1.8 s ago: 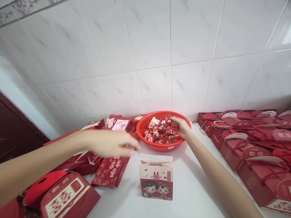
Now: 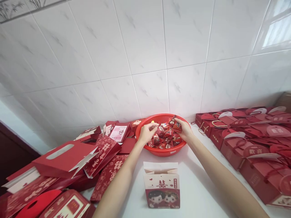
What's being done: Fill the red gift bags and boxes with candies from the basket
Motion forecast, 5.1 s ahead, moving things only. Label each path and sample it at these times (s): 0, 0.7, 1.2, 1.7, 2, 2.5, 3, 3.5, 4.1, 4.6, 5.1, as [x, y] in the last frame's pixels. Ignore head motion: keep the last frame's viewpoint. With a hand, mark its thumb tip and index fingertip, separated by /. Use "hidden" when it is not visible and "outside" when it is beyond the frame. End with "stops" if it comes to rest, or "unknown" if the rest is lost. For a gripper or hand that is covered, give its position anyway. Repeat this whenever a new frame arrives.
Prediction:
cartoon couple gift box: [162, 188] [162, 188] [162, 188] [162, 188] [162, 188] [162, 182] [162, 168] [162, 170] [159, 169] stops
handful of red wrapped candies: [176, 125] [175, 129] [174, 127] [174, 127] [175, 121] [178, 133] [172, 132] [168, 137] [161, 145] [162, 143] [159, 143]
small red wrapped candy: hidden hidden hidden hidden [159, 127] [154, 158] [157, 147] hidden hidden hidden hidden
left hand: [156, 128]/[158, 126] [159, 153]/[162, 147] [166, 135]/[162, 138] [164, 128]/[164, 133] [160, 130]/[161, 134] [162, 167]/[163, 166] [159, 152]/[165, 148] [156, 153]/[159, 152] [156, 153]/[153, 152] [155, 153]/[159, 149] [153, 159]/[158, 149]
right hand: [173, 119]/[174, 119] [171, 120]/[171, 121] [170, 120]/[170, 121] [170, 120]/[170, 122] [171, 119]/[171, 120] [171, 130]/[171, 131] [166, 131]/[166, 134] [161, 138]/[161, 136] [156, 149]/[152, 147] [157, 146]/[154, 144] [152, 144]/[150, 144]

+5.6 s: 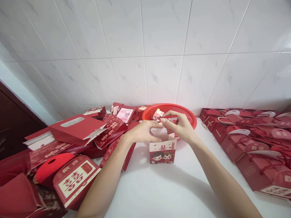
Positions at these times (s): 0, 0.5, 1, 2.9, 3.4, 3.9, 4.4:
left hand: [160, 141]/[165, 131] [161, 139]/[167, 132] [159, 137]/[163, 140] [155, 130]/[159, 127] [122, 123]/[119, 123] [113, 124]/[111, 126] [110, 134]/[101, 132]
right hand: [160, 119]/[161, 121] [171, 114]/[170, 116] [169, 136]/[176, 140] [217, 154]/[216, 151] [182, 159]/[181, 158] [182, 162]/[183, 163] [184, 166]/[183, 170]

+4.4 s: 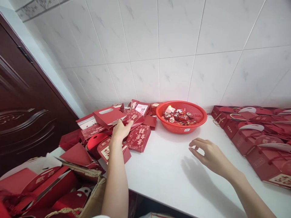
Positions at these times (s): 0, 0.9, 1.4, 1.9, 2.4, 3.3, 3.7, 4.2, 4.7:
plain red gift box with window: [110, 117] [166, 135] [169, 132] stops
handful of dark red and white candies: hidden hidden hidden hidden [186, 107] [193, 103] [194, 101] [191, 102] [194, 102]
left hand: [132, 121]/[125, 120] [166, 121]/[169, 123] [173, 112]/[176, 113] [176, 111]/[178, 112] [181, 122]/[184, 115] [187, 122]/[188, 119] [188, 117]/[184, 116] [191, 101]/[187, 106] [189, 128]/[193, 121]
right hand: [192, 146]/[191, 151] [197, 137]/[193, 139] [191, 110]/[189, 108] [187, 115]/[185, 115] [186, 107]/[186, 108] [191, 99]/[192, 101] [190, 99]/[192, 100] [189, 100]/[189, 100] [193, 99]/[194, 100]

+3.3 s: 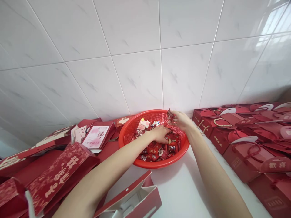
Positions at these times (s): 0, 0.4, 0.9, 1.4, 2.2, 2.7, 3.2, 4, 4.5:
left hand: [168, 143]/[169, 137] [168, 137]/[163, 135] [168, 116]/[165, 122] [171, 156]/[176, 140] [159, 135]/[161, 125] [162, 148]/[168, 141] [164, 152]/[166, 145] [155, 132]/[161, 133] [145, 141]/[150, 140]

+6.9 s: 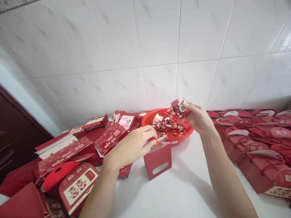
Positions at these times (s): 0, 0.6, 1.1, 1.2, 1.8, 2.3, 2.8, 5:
plain red gift box with window: [158, 159] [167, 151] [167, 152] [168, 151] [168, 152] [167, 152] [166, 149] outside
handful of dark red and white candies: [179, 108] [172, 125] [164, 132] [165, 134] [164, 134] hidden hidden hidden
left hand: [156, 138]/[155, 146] [167, 134]/[168, 136] [165, 144]/[169, 133] [165, 141]/[168, 135] [165, 144]/[170, 133] [165, 145]/[170, 132] [160, 138]/[166, 124] [171, 151]/[175, 146]
right hand: [182, 104]/[182, 107] [174, 126]/[171, 130] [165, 134]/[164, 137] [166, 136]/[166, 138] [164, 133]/[162, 136] [166, 133]/[162, 134] [172, 129]/[169, 124] unknown

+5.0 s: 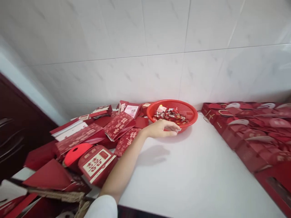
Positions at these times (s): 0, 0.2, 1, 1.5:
red floral gift bag: [119, 125] [119, 125] [142, 136] [168, 148]

